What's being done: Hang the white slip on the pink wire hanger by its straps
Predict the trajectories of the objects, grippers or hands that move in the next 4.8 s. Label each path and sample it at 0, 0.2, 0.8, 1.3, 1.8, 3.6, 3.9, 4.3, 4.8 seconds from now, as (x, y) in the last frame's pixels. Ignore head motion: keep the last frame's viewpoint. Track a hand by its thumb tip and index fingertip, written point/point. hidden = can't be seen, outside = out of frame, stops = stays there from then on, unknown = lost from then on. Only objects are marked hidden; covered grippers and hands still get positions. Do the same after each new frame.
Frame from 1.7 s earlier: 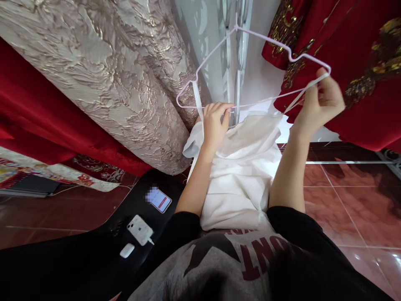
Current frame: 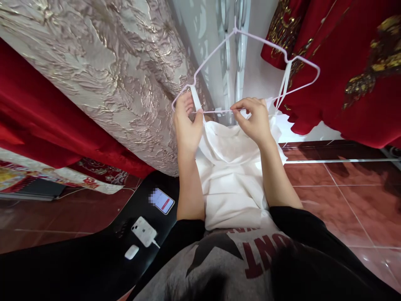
left hand: (204, 107)/(195, 94) (202, 93)/(188, 83) (188, 106)/(198, 100) (191, 106)/(204, 105) (194, 108)/(202, 106) (228, 112)/(237, 110) (230, 115)/(242, 111) stops
right hand: (235, 109)/(233, 111) (233, 109)/(230, 112) (238, 110)/(231, 107) (273, 94)/(274, 88) (329, 78)/(328, 67) (282, 93)/(274, 86) (308, 79)/(302, 71) unknown

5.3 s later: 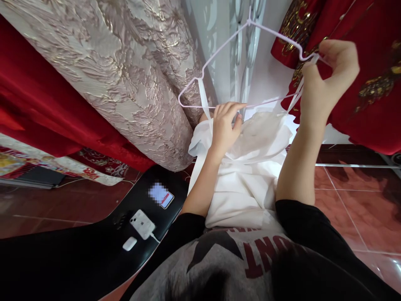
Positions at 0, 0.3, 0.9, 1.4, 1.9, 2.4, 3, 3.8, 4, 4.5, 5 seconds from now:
pink wire hanger: (254, 67) (253, 67) (254, 67) (251, 68) (250, 69) (247, 69) (245, 68) (252, 67) stops
white slip with straps: (244, 167) (243, 167) (242, 168) (239, 170) (237, 170) (236, 172) (242, 170) (244, 169) (241, 171) (235, 170) (238, 170)
left hand: (238, 115)/(247, 109) (240, 117)/(248, 109) (242, 118)/(250, 109) (204, 110)/(203, 96) (217, 81)/(216, 87) (177, 105)/(187, 101) (210, 102)/(220, 107) (214, 103)/(223, 107) (217, 103)/(225, 107) (181, 97)/(187, 91) (221, 80)/(210, 86)
right hand: (309, 68)/(318, 47) (296, 73)/(301, 54) (288, 70)/(290, 64) (247, 104)/(242, 105) (242, 107)/(238, 109) (241, 108)/(235, 107) (274, 99)/(282, 86) (293, 94)/(278, 89) (269, 96)/(261, 101) (262, 96)/(262, 108) (263, 97)/(261, 109)

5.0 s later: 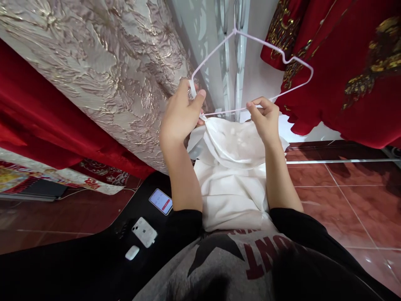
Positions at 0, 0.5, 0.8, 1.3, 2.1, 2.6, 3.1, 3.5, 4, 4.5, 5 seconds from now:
pink wire hanger: (241, 73) (239, 74) (243, 73) (246, 71) (243, 72) (245, 72) (241, 75) (236, 73) (230, 75) stops
left hand: (210, 87)/(201, 93) (213, 93)/(205, 84) (224, 111)/(224, 111) (224, 111)/(224, 112) (223, 111)/(224, 113) (224, 113)/(226, 107) (147, 97)/(151, 83) (208, 107)/(213, 105) (202, 108)/(206, 110) (201, 108)/(205, 109) (199, 107)/(202, 110)
right hand: (252, 101)/(252, 112) (245, 104)/(246, 112) (246, 106)/(246, 109) (332, 83)/(345, 58) (299, 62)/(275, 58) (288, 71)/(275, 59) (234, 111)/(233, 113) (233, 115)/(228, 116) (267, 97)/(264, 88) (258, 101)/(262, 91) (316, 72)/(318, 63)

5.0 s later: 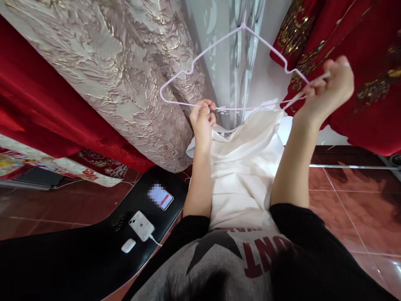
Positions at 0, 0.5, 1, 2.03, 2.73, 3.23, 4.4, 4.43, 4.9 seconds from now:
pink wire hanger: (240, 71) (243, 72) (247, 70) (245, 71) (253, 71) (250, 68) (245, 70) stops
white slip with straps: (242, 171) (239, 174) (236, 173) (233, 171) (240, 172) hidden (236, 171) stops
left hand: (206, 103)/(210, 105) (211, 104)/(215, 106) (169, 107)/(164, 93) unknown
right hand: (331, 74)/(333, 63) (252, 99)/(248, 101) (257, 100)/(258, 107) (250, 104)/(251, 110) (258, 104)/(257, 109) unknown

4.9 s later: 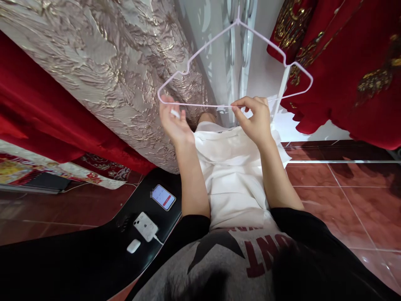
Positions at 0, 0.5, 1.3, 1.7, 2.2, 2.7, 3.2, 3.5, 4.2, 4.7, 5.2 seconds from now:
pink wire hanger: (237, 67) (234, 67) (236, 65) (234, 67) (241, 67) (241, 67) (243, 66) stops
white slip with straps: (236, 172) (240, 171) (242, 167) (237, 171) (231, 172) (232, 169) (232, 170) (236, 169) (238, 167) (237, 171) (235, 171)
left hand: (167, 105)/(165, 95) (199, 97)/(203, 96) (202, 99)/(201, 98) (202, 99)/(204, 97) (164, 89)/(149, 84) (189, 69)/(176, 49) (193, 62)/(189, 58) (234, 105)/(243, 107) (232, 107)/(242, 110) (227, 110)/(239, 110) (207, 89)/(194, 79)
right hand: (233, 106)/(232, 109) (276, 100)/(286, 87) (336, 84)/(341, 67) (249, 102)/(253, 99) (260, 97)/(262, 97) (256, 99)/(259, 96) (257, 98)/(262, 97) (278, 90)/(268, 88) (309, 46)/(307, 47) (239, 106)/(236, 108) (238, 107)/(239, 110)

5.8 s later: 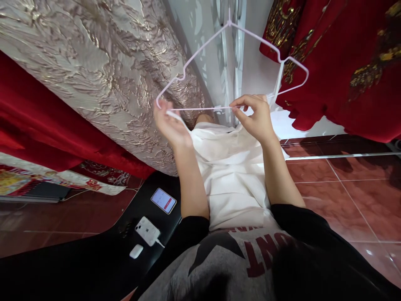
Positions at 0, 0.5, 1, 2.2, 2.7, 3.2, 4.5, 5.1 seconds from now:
pink wire hanger: (232, 69) (229, 68) (230, 68) (244, 64) (240, 67) (245, 64) (230, 65) (236, 65)
white slip with straps: (234, 172) (239, 170) (239, 170) (233, 170) (230, 171) (233, 171) (240, 166) (242, 168)
left hand: (155, 107)/(158, 96) (196, 101)/(205, 94) (197, 100)/(200, 102) (187, 108)/(178, 103) (182, 91)/(166, 68) unknown
right hand: (232, 108)/(231, 110) (272, 100)/(286, 83) (266, 103)/(276, 91) (247, 98)/(248, 97) (245, 101)/(246, 100) (258, 95)/(246, 97) (291, 55)/(295, 53) unknown

